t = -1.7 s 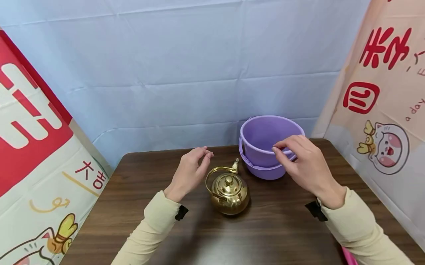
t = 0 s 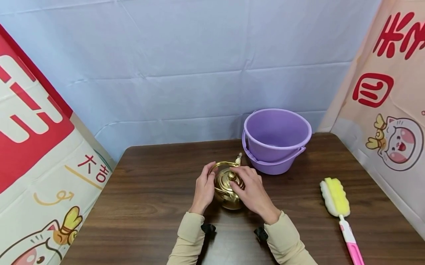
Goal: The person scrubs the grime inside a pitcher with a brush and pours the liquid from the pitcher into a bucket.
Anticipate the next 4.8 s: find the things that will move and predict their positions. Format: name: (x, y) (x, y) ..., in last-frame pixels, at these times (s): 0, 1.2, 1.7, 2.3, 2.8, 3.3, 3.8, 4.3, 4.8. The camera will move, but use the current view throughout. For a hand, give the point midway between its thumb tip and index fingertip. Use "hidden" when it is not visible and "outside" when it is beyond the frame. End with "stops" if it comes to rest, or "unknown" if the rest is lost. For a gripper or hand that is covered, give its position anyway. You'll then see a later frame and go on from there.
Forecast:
gold teapot lid: (230, 179) (229, 178) (228, 178) (228, 177) (230, 176) (233, 174) (242, 171) (255, 171) (263, 175)
right hand: (235, 176) (235, 175) (235, 175) (236, 173) (237, 173) (241, 173) (251, 171) (264, 171) (273, 175)

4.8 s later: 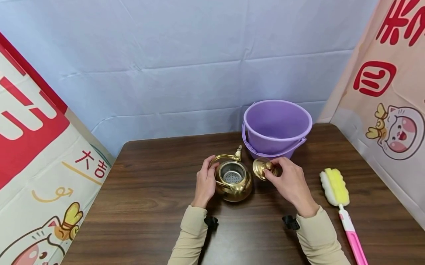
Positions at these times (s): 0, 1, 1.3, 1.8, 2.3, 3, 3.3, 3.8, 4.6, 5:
gold teapot lid: (264, 169) (266, 180) (265, 181) (265, 181) (265, 182) (266, 183) stops
right hand: (273, 168) (275, 180) (274, 182) (276, 182) (275, 183) (275, 183) (274, 180) (257, 174) (238, 181) (240, 184)

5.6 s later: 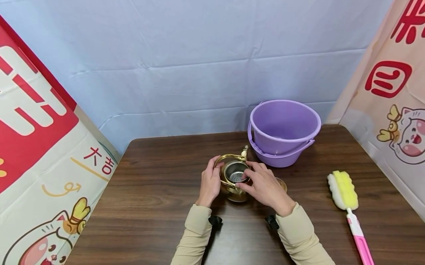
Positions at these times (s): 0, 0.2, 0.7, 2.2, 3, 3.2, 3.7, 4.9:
metal tea strainer: (237, 173) (237, 173) (237, 173) (241, 168) (245, 168) (247, 168) (252, 167) (279, 170)
right hand: (245, 184) (245, 183) (245, 182) (249, 178) (255, 178) (256, 179) (262, 179) (287, 182)

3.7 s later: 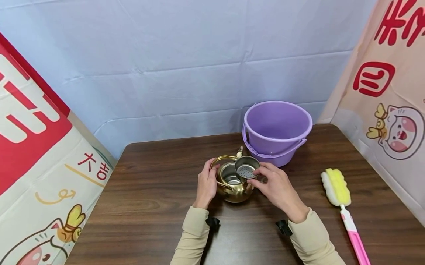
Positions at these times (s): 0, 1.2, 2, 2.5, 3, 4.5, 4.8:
metal tea strainer: (247, 167) (274, 169) (291, 174) (299, 179) (302, 183) (306, 185) (306, 185)
right hand: (257, 179) (282, 180) (297, 185) (305, 189) (308, 192) (313, 195) (313, 195)

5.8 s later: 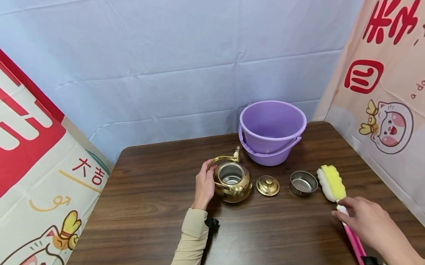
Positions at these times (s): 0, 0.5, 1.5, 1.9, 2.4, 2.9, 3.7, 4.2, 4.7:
sponge brush with pink handle: (342, 211) (342, 211) (344, 210) (349, 204) (353, 197) (351, 195) (348, 190) (326, 183) (293, 179)
right hand: (339, 208) (353, 227) (352, 229) (357, 216) (357, 202) unknown

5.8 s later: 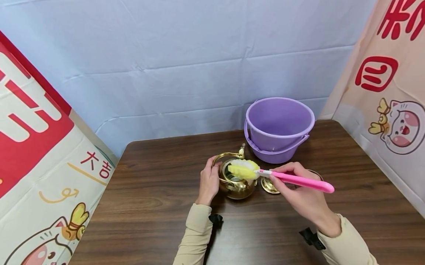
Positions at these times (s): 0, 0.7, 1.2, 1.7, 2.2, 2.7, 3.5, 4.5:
sponge brush with pink handle: (269, 174) (256, 170) (250, 172) (247, 174) (246, 177) (247, 176) (254, 170) (255, 159)
right hand: (277, 177) (258, 171) (252, 174) (247, 174) (246, 178) (248, 176) (256, 170) (258, 155)

